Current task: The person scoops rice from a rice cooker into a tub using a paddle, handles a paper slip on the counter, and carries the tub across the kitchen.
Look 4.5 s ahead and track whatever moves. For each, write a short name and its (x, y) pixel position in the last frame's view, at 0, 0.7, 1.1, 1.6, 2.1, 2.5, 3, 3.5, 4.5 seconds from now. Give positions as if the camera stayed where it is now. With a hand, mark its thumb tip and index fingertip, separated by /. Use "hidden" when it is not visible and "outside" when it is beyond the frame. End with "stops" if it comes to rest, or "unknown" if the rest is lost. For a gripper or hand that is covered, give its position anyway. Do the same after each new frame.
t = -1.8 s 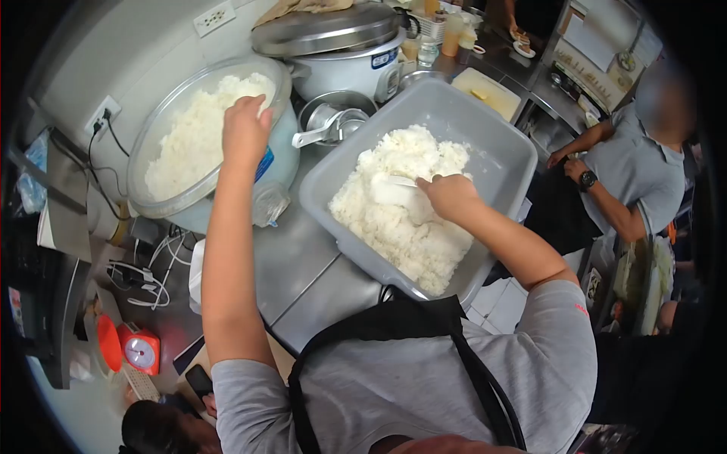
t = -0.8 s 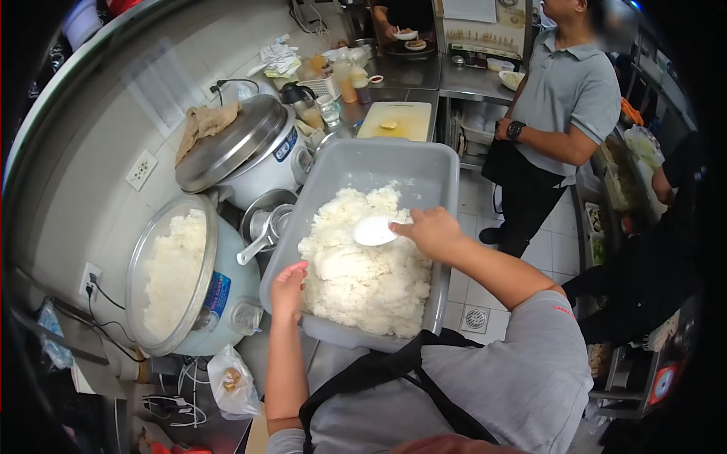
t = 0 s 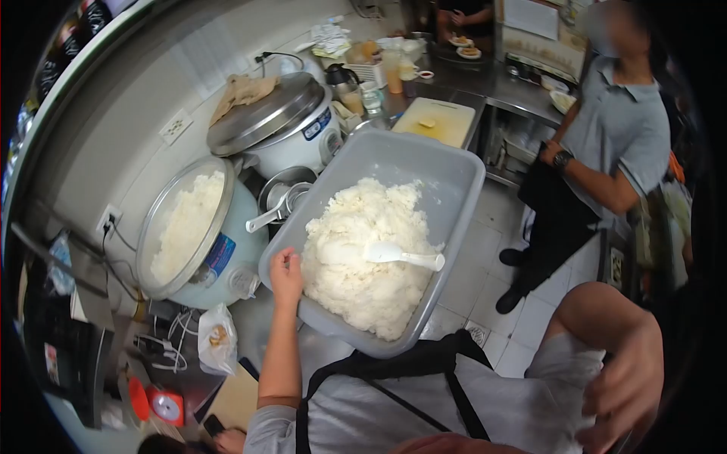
white printed paper slip: hidden hidden hidden hidden hidden outside outside (435, 10) (479, 87)
left hand: (295, 257)/(291, 251) (279, 259)/(270, 258) (270, 264)/(257, 264) (299, 149)/(291, 148) (393, 51)/(391, 51) (405, 8)/(396, 7) outside (413, 26)/(410, 25) (485, 120)/(472, 111)

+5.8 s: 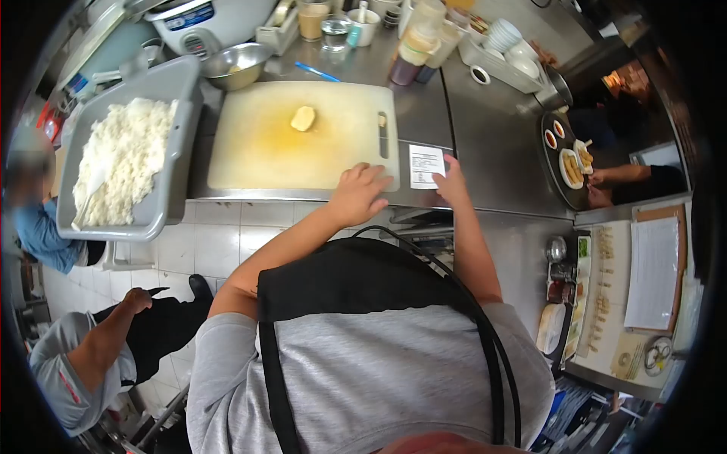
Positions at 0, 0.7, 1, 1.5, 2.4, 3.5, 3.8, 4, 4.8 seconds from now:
left hand: (381, 202)/(389, 177) (408, 203)/(413, 184) (408, 203)/(416, 184) (408, 201)/(415, 184) (352, 175)/(347, 149) (355, 179)/(343, 153) (355, 179)/(344, 153) (358, 177)/(348, 151) (364, 174)/(354, 149)
right hand: (435, 174)/(446, 157) (435, 175)/(431, 170) (437, 171)/(439, 169) (443, 175)/(439, 172) unknown

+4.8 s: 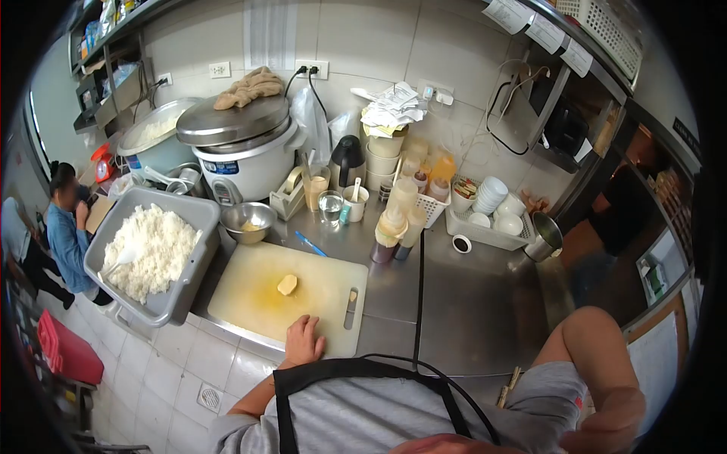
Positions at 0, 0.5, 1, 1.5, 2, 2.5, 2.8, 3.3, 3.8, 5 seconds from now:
white plastic rice paddle: (123, 258) (123, 258) (123, 258) (123, 258) (123, 258) (119, 265) (132, 250) (128, 226) (142, 238) (128, 178)
left hand: (322, 339)/(316, 319) (321, 339)/(314, 319) (304, 339)/(300, 323) (157, 399)/(157, 397) (125, 420)/(127, 421) (83, 330)/(83, 330) (83, 293)/(79, 290) (115, 213)/(117, 200) (117, 215)/(122, 198) (108, 198)/(116, 189)

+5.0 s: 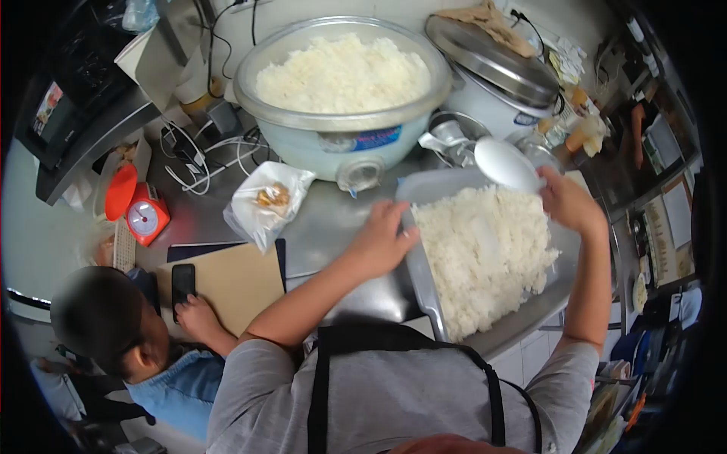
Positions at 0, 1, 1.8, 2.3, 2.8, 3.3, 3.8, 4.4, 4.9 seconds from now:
white plastic rice paddle: (510, 167) (291, 72) (342, 78) (418, 70) (519, 211) (507, 219) (491, 228) (506, 88) (342, 82)
left hand: (411, 234)/(401, 205) (245, 77)/(230, 60) (244, 75)/(229, 61) (328, 52)/(334, 53) (435, 212)/(440, 214) (436, 208)/(439, 207) (441, 209)/(434, 210) (411, 287)/(418, 255) (262, 68)/(250, 55)
right hand: (543, 192)/(538, 182) (299, 64)/(301, 64) (352, 79)/(354, 78) (440, 86)/(436, 83) (565, 244)/(553, 225) (543, 246)/(533, 229) (516, 236)/(506, 226) (538, 99)/(538, 91) (357, 76)/(361, 79)

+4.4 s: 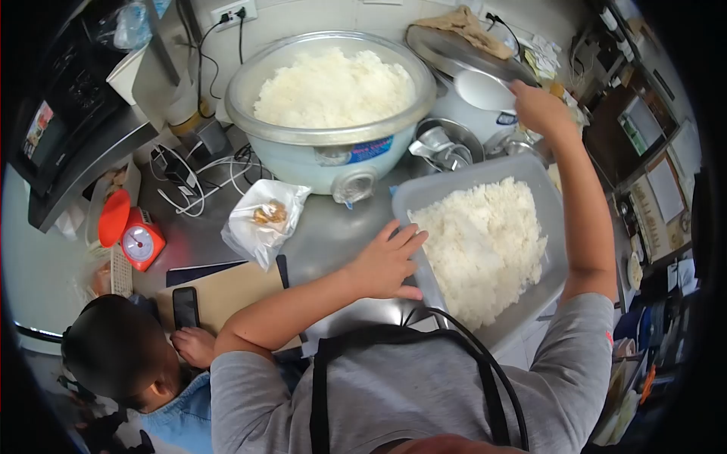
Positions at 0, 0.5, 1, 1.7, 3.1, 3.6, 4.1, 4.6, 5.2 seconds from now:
white plastic rice paddle: (488, 93) (326, 96) (323, 120) (472, 123) (436, 62) (377, 68) (361, 86) (331, 117) (330, 114)
left hand: (417, 288)/(420, 257) (258, 87)/(245, 74) (252, 89)/(240, 75) (286, 115)/(266, 100) (305, 116)/(298, 104) (269, 88)/(256, 76) unknown
right hand: (520, 101)/(518, 93) (346, 91)/(349, 93) (339, 118)/(336, 118) (500, 139)/(498, 144) (474, 74)/(463, 62) (392, 67)/(395, 64) (379, 89)/(381, 86) (362, 119)/(364, 113) (349, 122)/(345, 115)

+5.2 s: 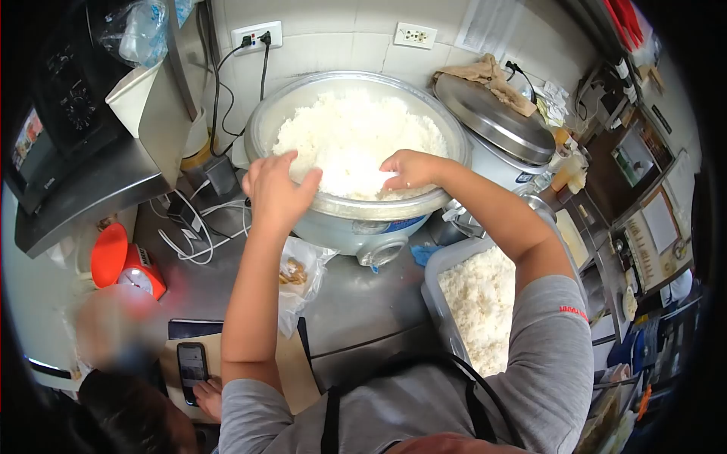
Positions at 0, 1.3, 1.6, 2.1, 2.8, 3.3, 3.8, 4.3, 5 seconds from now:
white plastic rice paddle: (366, 175) (515, 290) (532, 325) (523, 293) (480, 130) (386, 130) (361, 138) (347, 174) (495, 157)
left hand: (307, 172)/(293, 157) (472, 294)/(471, 291) (468, 289)/(467, 286) (468, 285)/(465, 284) (451, 243)/(462, 222) (285, 124)/(270, 107) (280, 123)/(268, 108) (278, 123)/(264, 110) (304, 135)/(289, 122)
right hand: (388, 187)/(381, 177) (540, 302)/(533, 297) (563, 323)/(557, 321) (549, 306)/(537, 297) (519, 155)/(511, 140) (402, 132)/(400, 123) (380, 141)/(380, 134) (368, 181)/(370, 170) (513, 191)/(516, 175)

